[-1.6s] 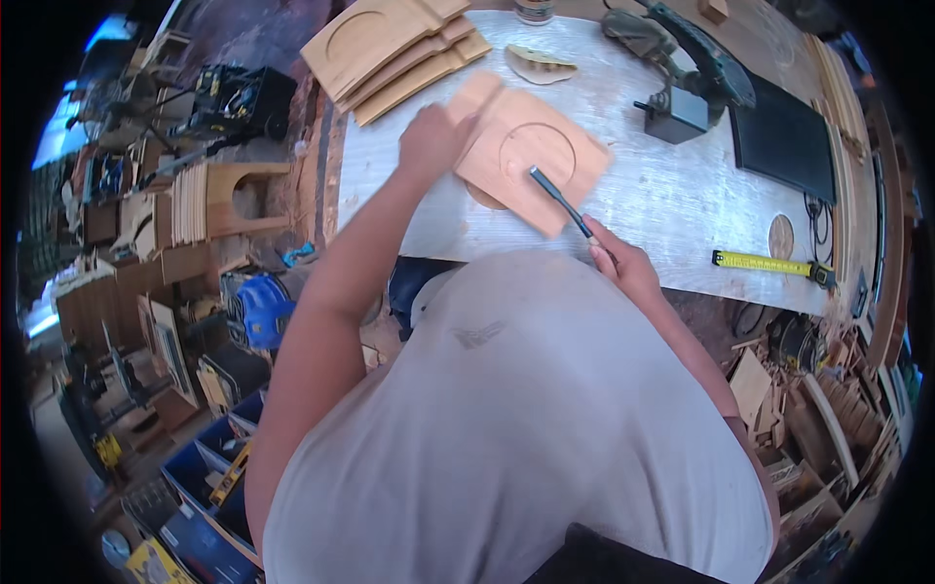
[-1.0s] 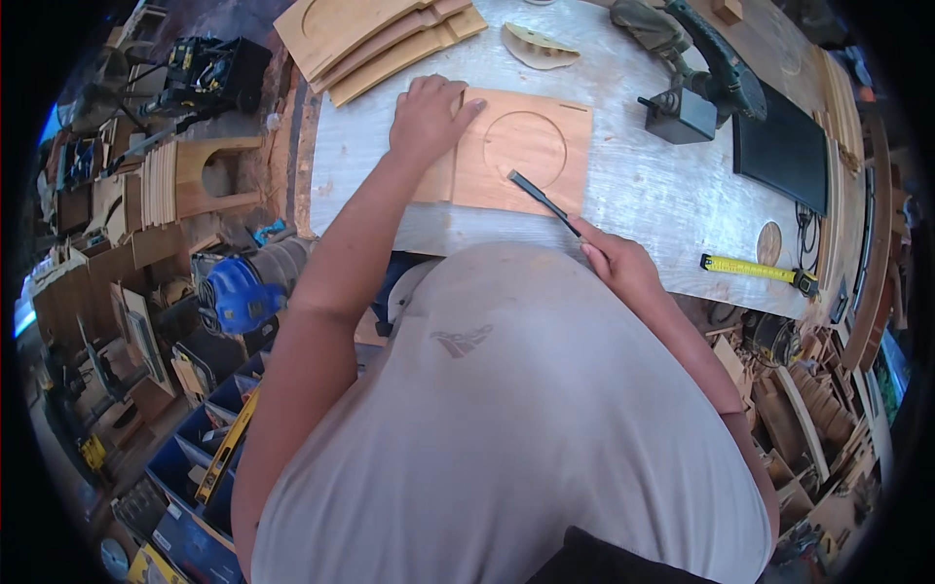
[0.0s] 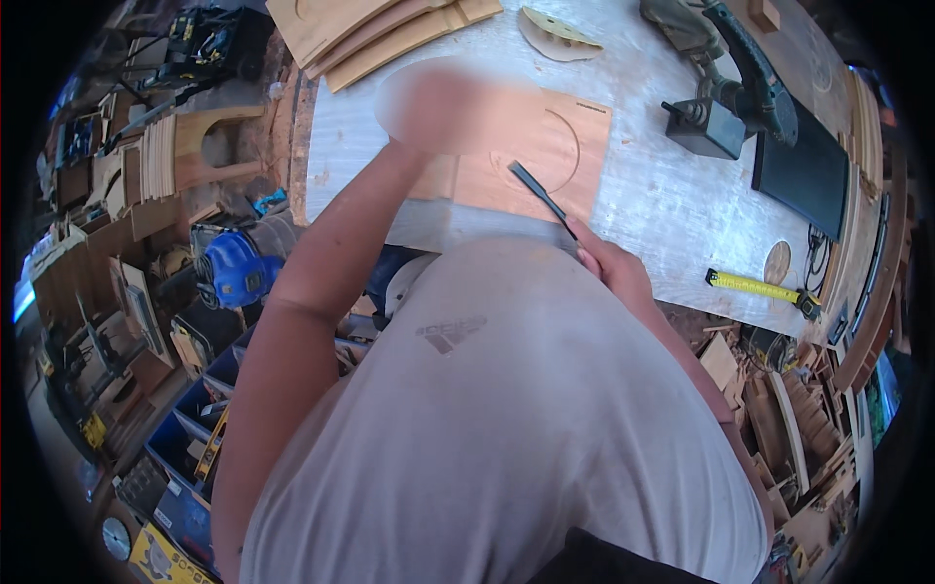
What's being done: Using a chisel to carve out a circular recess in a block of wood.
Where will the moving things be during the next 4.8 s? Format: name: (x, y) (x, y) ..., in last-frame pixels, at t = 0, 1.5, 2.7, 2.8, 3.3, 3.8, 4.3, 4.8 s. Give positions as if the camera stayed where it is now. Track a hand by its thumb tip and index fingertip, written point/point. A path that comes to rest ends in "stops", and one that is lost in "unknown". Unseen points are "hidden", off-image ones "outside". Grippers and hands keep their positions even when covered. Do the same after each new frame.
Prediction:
steel wood chisel: (555, 209) (550, 185) (557, 207) (557, 208) (552, 205) (541, 186) (549, 193) (546, 193)
left hand: (479, 83)/(474, 79) (476, 79)/(473, 76) (479, 100)/(467, 104) (479, 103)/(467, 108) (473, 108)/(464, 115) stops

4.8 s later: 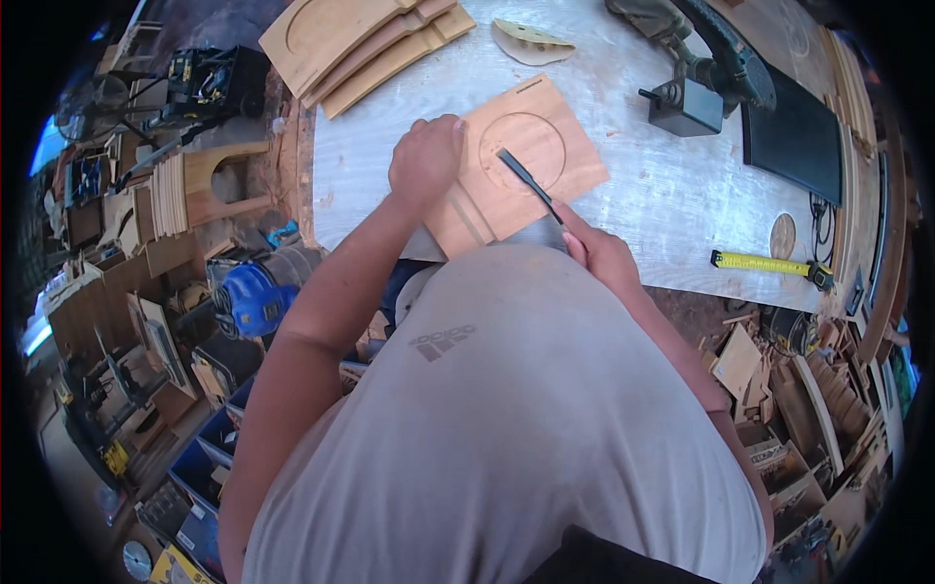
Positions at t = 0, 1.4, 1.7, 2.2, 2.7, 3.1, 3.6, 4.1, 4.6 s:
wooden block with circular recess: (510, 164) (510, 161) (511, 161) (511, 163) (510, 161) (510, 159) (509, 157) (501, 132) (527, 157)
steel wood chisel: (542, 194) (545, 187) (549, 195) (549, 198) (545, 190) (540, 179) (545, 172) (576, 161) (565, 182)
left hand: (461, 122)/(455, 129) (461, 121)/(455, 129) (460, 120)/(454, 130) (462, 118)/(455, 125) (460, 117)/(453, 125) (462, 118)/(455, 125) (458, 117)/(451, 124) (444, 106)/(438, 120) (468, 85)/(461, 75)
right hand: (567, 232)/(559, 199) (566, 223)/(560, 189) (568, 225)/(559, 192) (568, 230)/(559, 196) (567, 225)/(559, 190) (561, 215)/(554, 180) (567, 212)/(561, 174) (592, 186)/(586, 155) (591, 208)/(577, 180)

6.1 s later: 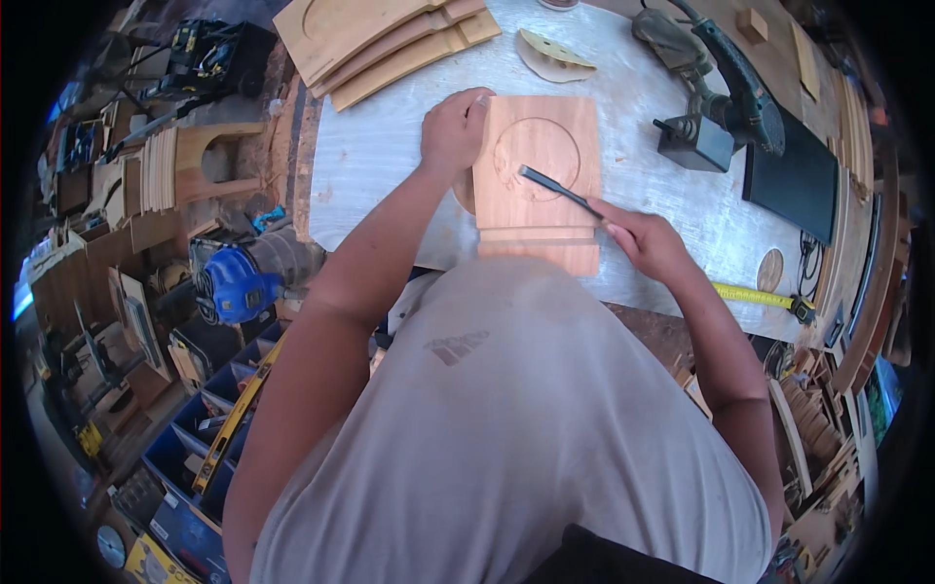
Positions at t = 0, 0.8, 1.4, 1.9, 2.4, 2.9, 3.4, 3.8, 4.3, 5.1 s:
wooden block with circular recess: (536, 180) (535, 175) (538, 171) (537, 171) (537, 175) (552, 177) (523, 178) (531, 173) (502, 193) (505, 201)
steel wood chisel: (576, 199) (569, 183) (563, 224) (551, 223) (560, 221) (585, 186) (590, 208) (587, 206) (576, 229) (572, 225)
left hand: (480, 97)/(490, 94) (478, 89)/(482, 88) (439, 145)/(430, 148) (459, 125)/(465, 105) (459, 128)/(467, 109) (508, 107)/(518, 90) (558, 102)/(568, 94) (498, 149)/(478, 115) (492, 133)/(484, 129) (493, 138)/(483, 141)
right hand: (604, 224)/(586, 196) (591, 214)/(583, 182) (586, 255)/(575, 221) (577, 254)/(566, 223) (586, 248)/(578, 219) (616, 209)/(604, 181) (608, 239)/(604, 203) (604, 240)/(601, 203) (592, 269)/(587, 232) (590, 264)/(585, 227)

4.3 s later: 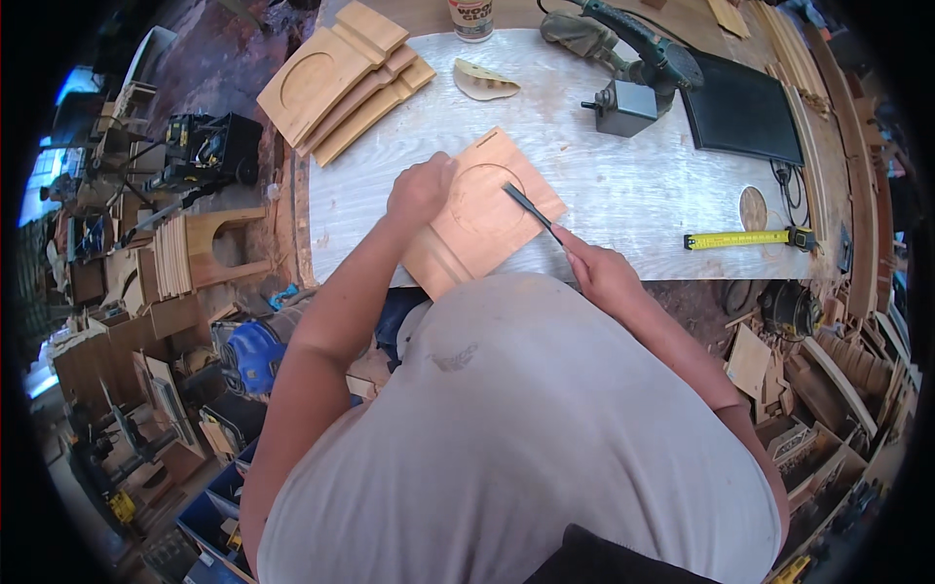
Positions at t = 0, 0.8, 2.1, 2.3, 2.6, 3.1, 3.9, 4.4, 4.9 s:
wooden block with circular recess: (476, 212) (479, 216) (479, 212) (479, 212) (479, 213) (480, 212) (479, 213) (468, 197) (482, 174)
steel wood chisel: (545, 222) (542, 220) (524, 203) (534, 215) (525, 210) (531, 211) (529, 210) (564, 212) (560, 196)
left hand: (453, 160)/(448, 160) (454, 163)/(449, 170) (451, 160)/(445, 170) (452, 161)/(446, 169) (450, 159)/(444, 168) (450, 159)/(444, 168) (451, 161)/(446, 169) (432, 144)/(425, 157) (444, 216)/(443, 221)
right hand: (571, 255)/(556, 223) (567, 251)/(553, 219) (553, 239)/(537, 207) (557, 241)/(542, 212) (556, 241)/(539, 212) (557, 243)/(544, 211) (557, 242)/(541, 212) (586, 244)/(575, 216) (580, 230)/(571, 198)

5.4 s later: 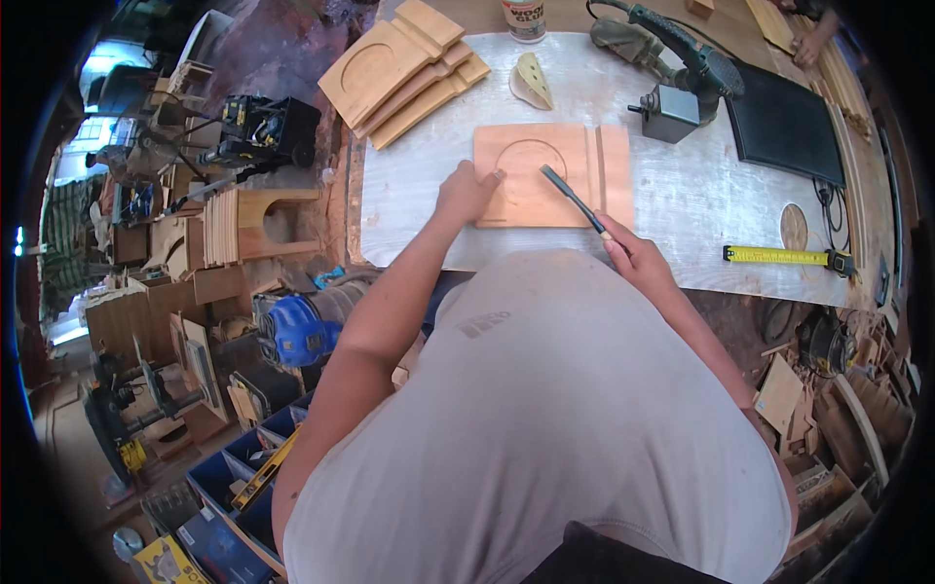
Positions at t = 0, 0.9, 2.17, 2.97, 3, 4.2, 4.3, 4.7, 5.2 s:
wooden block with circular recess: (551, 175) (571, 187) (581, 218) (579, 217) (579, 217) (580, 214) (580, 213) (579, 212) (581, 219)
steel wood chisel: (587, 213) (587, 231) (596, 228) (594, 233) (594, 234) (588, 255) (588, 257) (574, 247) (582, 264)
left hand: (500, 172)/(473, 171) (493, 152)/(496, 152) (536, 149)/(536, 150) (534, 148)/(535, 149) (534, 148)/(535, 149) (528, 145)/(531, 146) (525, 145)/(529, 146) (518, 147)/(526, 144) (520, 150)/(521, 152)
right hand: (607, 238)/(598, 208) (616, 251)/(599, 229) (630, 244)/(607, 223) (628, 250)/(605, 228) (627, 251)/(605, 230) (616, 283)/(605, 254) (614, 286)/(603, 259) (600, 282)/(588, 257) (606, 297)/(598, 268)

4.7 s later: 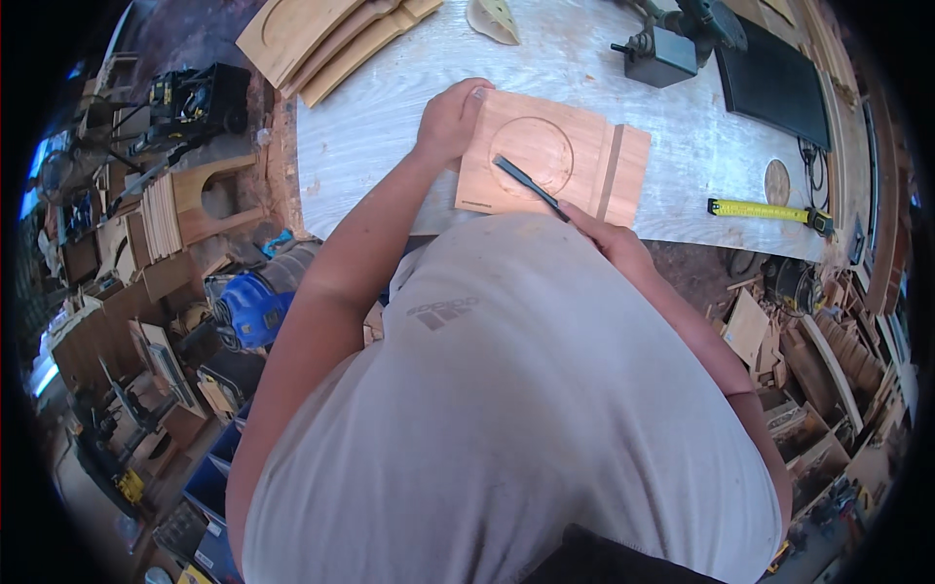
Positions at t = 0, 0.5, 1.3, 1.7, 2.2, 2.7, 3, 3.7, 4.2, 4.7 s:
wooden block with circular recess: (552, 159) (555, 168) (555, 178) stops
steel wood chisel: (549, 200) (558, 219) stops
left hand: (480, 88)/(488, 84) (483, 91)/(483, 93) (480, 111)/(468, 117) stops
right hand: (580, 238)/(565, 210) (588, 255)/(577, 223) (582, 266)/(573, 237) (578, 260)/(567, 231) (587, 259)/(574, 234) (584, 260)/(571, 231) (578, 259)/(567, 232) (577, 256)/(568, 229) (574, 250)/(565, 226) (581, 256)/(570, 231)

